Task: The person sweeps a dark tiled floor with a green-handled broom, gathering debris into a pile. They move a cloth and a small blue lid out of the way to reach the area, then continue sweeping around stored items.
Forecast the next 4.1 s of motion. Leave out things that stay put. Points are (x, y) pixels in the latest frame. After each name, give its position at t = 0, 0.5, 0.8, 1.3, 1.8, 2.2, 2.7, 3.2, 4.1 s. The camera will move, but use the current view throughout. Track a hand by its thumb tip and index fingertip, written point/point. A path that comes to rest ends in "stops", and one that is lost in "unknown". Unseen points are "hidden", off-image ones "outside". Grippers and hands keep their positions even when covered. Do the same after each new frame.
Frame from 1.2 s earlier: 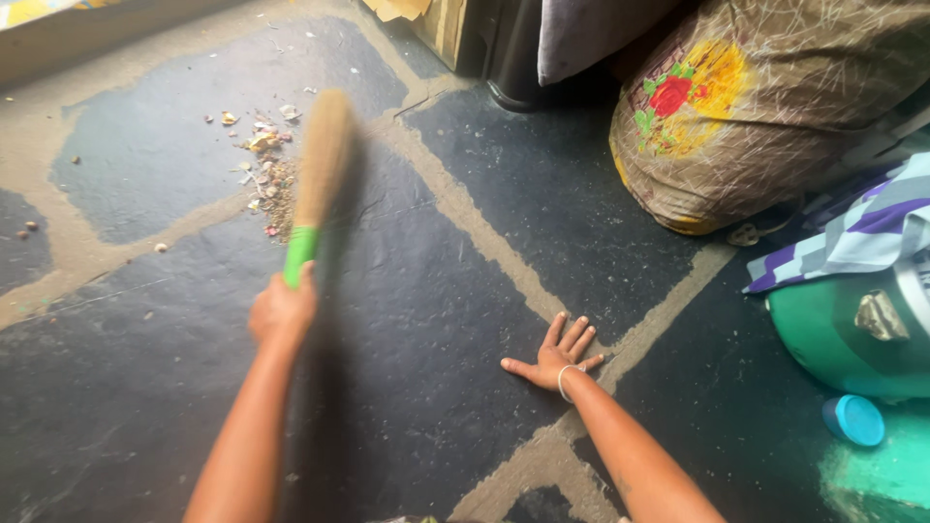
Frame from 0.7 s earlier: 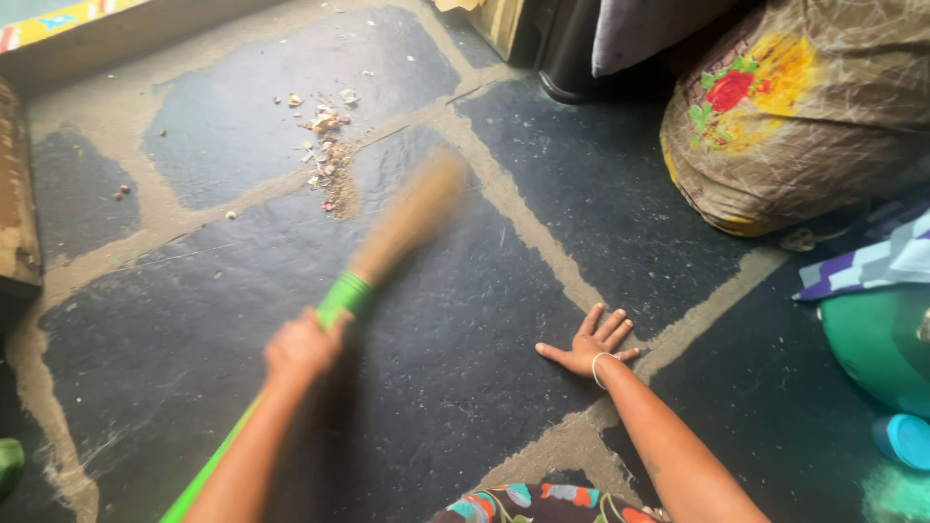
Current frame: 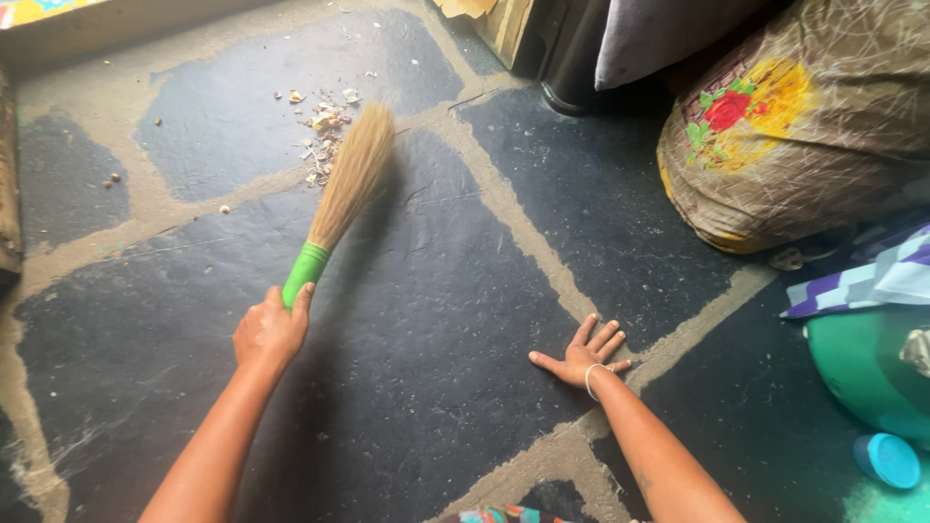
green-handled grass broom: (302, 276) (389, 309) (381, 266) (478, 273) (391, 363) (305, 313) (367, 341) (363, 445) (466, 367)
left hand: (313, 288)/(287, 303) (395, 324)/(360, 324) (391, 281)/(361, 290) (486, 287)/(449, 285) (390, 380)/(359, 372) (314, 329)/(280, 336) (381, 359)/(339, 358) (375, 460)/(337, 449) (99, 356)/(12, 333)
right hand: (532, 358)/(597, 317) (534, 358)/(599, 317) (535, 356)/(599, 314) (534, 357)/(601, 314) (536, 355)/(600, 314) (556, 333)/(603, 295) (700, 265)/(702, 272) (579, 435)/(579, 411) (490, 405)/(488, 372)

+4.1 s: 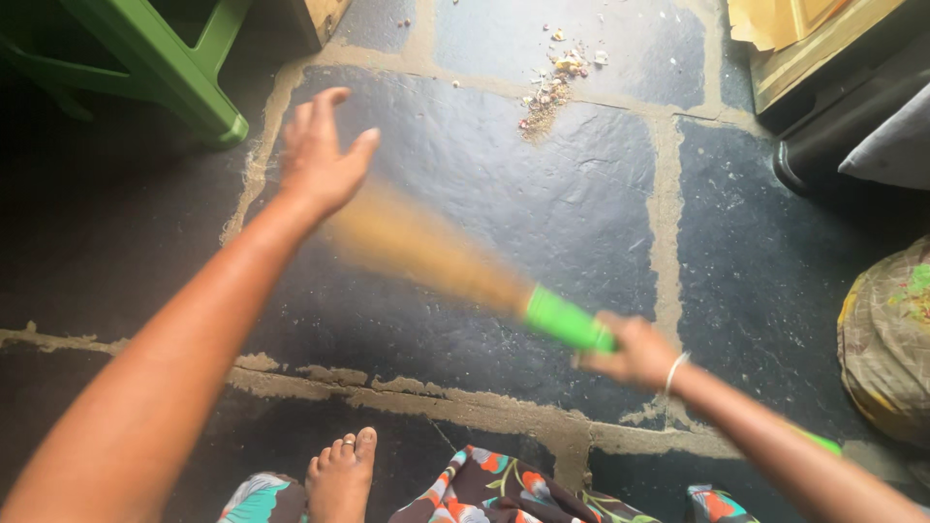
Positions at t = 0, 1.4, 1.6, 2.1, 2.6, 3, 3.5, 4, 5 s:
green-handled grass broom: (574, 324) (403, 357) (420, 302) (387, 388) (419, 175) (385, 184) (405, 219) (379, 206) (311, 252)
green plastic stool: (131, 58) (131, 58) (131, 58) (131, 58) (131, 58) (131, 58) outside outside outside
left hand: (375, 136)/(343, 90) (340, 145)/(331, 117) (410, 172)/(413, 154) (479, 238)/(498, 217) (167, 171)/(156, 147) (131, 141)/(119, 97) (107, 167)/(97, 143) outside outside
right hand: (577, 363)/(587, 340) (422, 380)/(452, 352) (427, 327)/(457, 306) (370, 416)/(386, 390) (415, 199)/(447, 197) (383, 200)/(416, 197) (410, 234)/(439, 238) (388, 222)/(424, 225) (322, 274)/(352, 270)

